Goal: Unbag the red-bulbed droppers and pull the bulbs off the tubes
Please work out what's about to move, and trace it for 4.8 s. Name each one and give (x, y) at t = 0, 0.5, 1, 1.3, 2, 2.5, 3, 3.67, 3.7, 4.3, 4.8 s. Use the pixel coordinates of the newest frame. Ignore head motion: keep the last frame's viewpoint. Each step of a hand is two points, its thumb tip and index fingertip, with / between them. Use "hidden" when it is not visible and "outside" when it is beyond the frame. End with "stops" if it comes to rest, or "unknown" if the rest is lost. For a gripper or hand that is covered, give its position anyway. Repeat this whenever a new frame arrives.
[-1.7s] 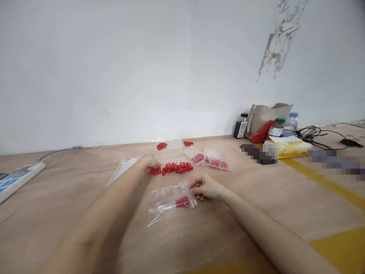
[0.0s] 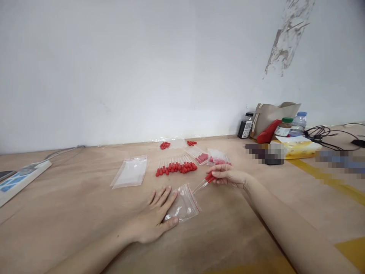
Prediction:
clear zip bag: (180, 205) (164, 220) (126, 178) (131, 174) (131, 181) (126, 183) stops
clear zip bag: (220, 157) (220, 157) (220, 157) (220, 157) (218, 159) (196, 189) (174, 218) (176, 223) (176, 223) (176, 223) (174, 220)
bunch of red-bulbed droppers: (205, 181) (190, 153) (160, 170) (159, 169) (160, 168) hidden hidden hidden hidden hidden hidden
left hand: (175, 215)/(176, 190) (161, 210)/(160, 201) (128, 173)/(120, 163) (142, 177)/(141, 168) (139, 162)/(141, 158) (158, 174)/(160, 168) (185, 190)/(193, 182) (184, 190)/(186, 192) (184, 189)/(186, 192) (183, 189)/(186, 193) (186, 191)/(185, 197)
right hand: (213, 174)/(208, 173) (195, 153)/(193, 148) (159, 170)/(157, 171) (161, 172)/(163, 171) (231, 157)/(229, 158) (206, 170)/(211, 174) (187, 190)/(193, 195) (186, 196)/(193, 198) (187, 195)/(193, 197) (188, 194)/(191, 198) (187, 193)/(194, 196)

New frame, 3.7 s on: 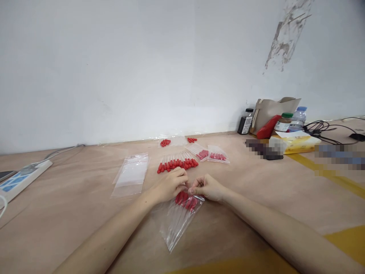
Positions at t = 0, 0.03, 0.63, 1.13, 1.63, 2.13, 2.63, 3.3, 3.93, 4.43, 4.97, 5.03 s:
clear zip bag: (181, 217) (181, 217) (181, 217) (178, 215) (184, 207) (187, 206) (181, 193) (181, 196) (183, 197) (186, 196) stops
bunch of red-bulbed droppers: hidden hidden hidden hidden hidden hidden (182, 199) (183, 197) (188, 196) (196, 192) (206, 181) (209, 179)
left hand: (186, 186)/(188, 188) (186, 185)/(187, 188) (185, 185)/(188, 189) (188, 187)/(187, 193) (186, 185)/(191, 182) (181, 220)/(188, 192) (176, 201)/(180, 198) (178, 201)/(183, 192) stops
right hand: (188, 191)/(194, 193) (188, 190)/(195, 193) (190, 189)/(192, 194) (188, 189)/(196, 191) (194, 186)/(194, 183) (193, 192)/(189, 192) (196, 201)/(188, 191) (194, 204)/(191, 193) (197, 202)/(193, 195) (203, 201)/(197, 192) (214, 179)/(209, 176) (218, 175)/(214, 173)

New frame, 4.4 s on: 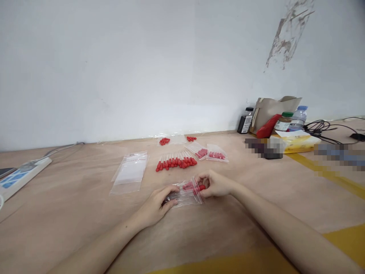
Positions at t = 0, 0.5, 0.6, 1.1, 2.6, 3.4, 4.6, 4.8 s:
bunch of red-bulbed droppers: (194, 190) (204, 179) (208, 177) (202, 149) (197, 159) stops
bunch of red-bulbed droppers: (182, 189) (183, 189) (182, 189) (183, 190) (183, 190) (184, 189) (192, 187) (208, 175)
right hand: (201, 199)/(196, 190) (212, 177)/(208, 175) (216, 174)/(212, 171) (205, 151)/(205, 147) (198, 165)/(194, 159) (195, 189)/(192, 188) (199, 187)/(199, 184) (215, 172)/(215, 170)

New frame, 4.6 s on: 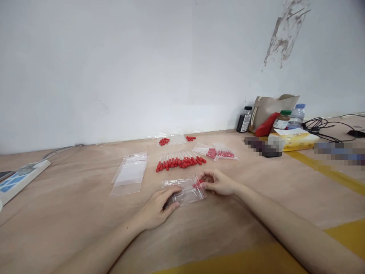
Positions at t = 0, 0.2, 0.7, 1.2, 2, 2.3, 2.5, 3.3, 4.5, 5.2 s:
clear zip bag: (182, 192) (183, 190) (184, 190) (185, 190) (183, 198) (179, 211) (145, 170) (127, 174) (124, 178) (124, 178)
clear zip bag: (225, 152) (225, 152) (225, 152) (225, 152) (225, 152) (225, 152) (225, 152) hidden (183, 201) (185, 204)
bunch of red-bulbed droppers: (193, 186) (208, 175) (206, 147) (196, 157) (197, 158) (197, 158) (197, 158) hidden hidden hidden
right hand: (199, 187)/(199, 183) (215, 172)/(215, 170) (209, 150)/(209, 147) (198, 158)/(194, 157) (194, 180)/(198, 184) (192, 181)/(193, 185) (211, 164)/(212, 167) unknown

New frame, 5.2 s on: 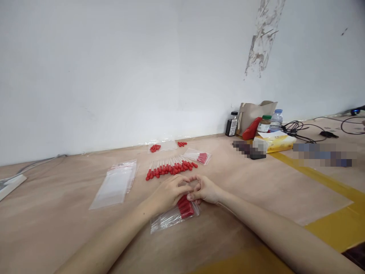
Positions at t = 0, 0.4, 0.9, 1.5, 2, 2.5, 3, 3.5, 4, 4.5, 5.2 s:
clear zip bag: (175, 213) (175, 213) (173, 214) (174, 214) (177, 213) (177, 215) (178, 216) (184, 207) (180, 203) (182, 201) (176, 200)
left hand: (188, 192)/(195, 192) (191, 195)/(190, 197) (189, 193)/(188, 195) (189, 192)/(187, 196) (191, 192)/(190, 194) (191, 192)/(189, 196) (192, 194)/(189, 198) (189, 190)/(192, 184) (176, 218)/(180, 196) (175, 212)/(181, 199) (172, 207)/(178, 201)
right hand: (187, 199)/(188, 182) (187, 202)/(187, 181) (191, 196)/(187, 181) (191, 199)/(188, 189) (194, 196)/(191, 181) (193, 195)/(189, 182) (194, 196)/(191, 183) (195, 194)/(190, 191) (194, 198)/(192, 195) (197, 213)/(193, 192) (193, 207)/(189, 200)

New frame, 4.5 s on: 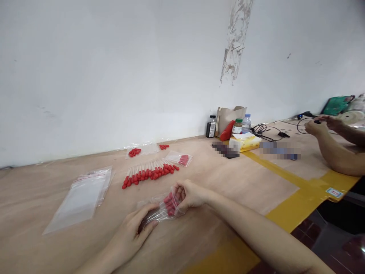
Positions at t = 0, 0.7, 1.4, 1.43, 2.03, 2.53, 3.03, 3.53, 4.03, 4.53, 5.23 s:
bunch of red-bulbed droppers: (164, 210) (162, 207) (174, 195) (176, 193) (170, 151) (181, 155) (170, 164) (171, 165) stops
left hand: (155, 221)/(161, 206) (151, 216)/(158, 209) (151, 217)/(158, 205) (151, 217)/(158, 205) (151, 218)/(158, 207) (151, 217)/(158, 207) (151, 218)/(158, 207) (151, 218)/(158, 207) (151, 218)/(158, 205) (149, 213)/(157, 205) (149, 224)/(158, 202)
right hand: (178, 218)/(174, 197) (174, 212)/(170, 206) (184, 195)/(178, 192) (186, 193)/(180, 189) (175, 152)/(174, 151) (185, 158)/(184, 155) (173, 168)/(172, 165) (172, 171)/(174, 169) (176, 165)/(175, 165) (181, 164)/(181, 162) (173, 206)/(175, 199)

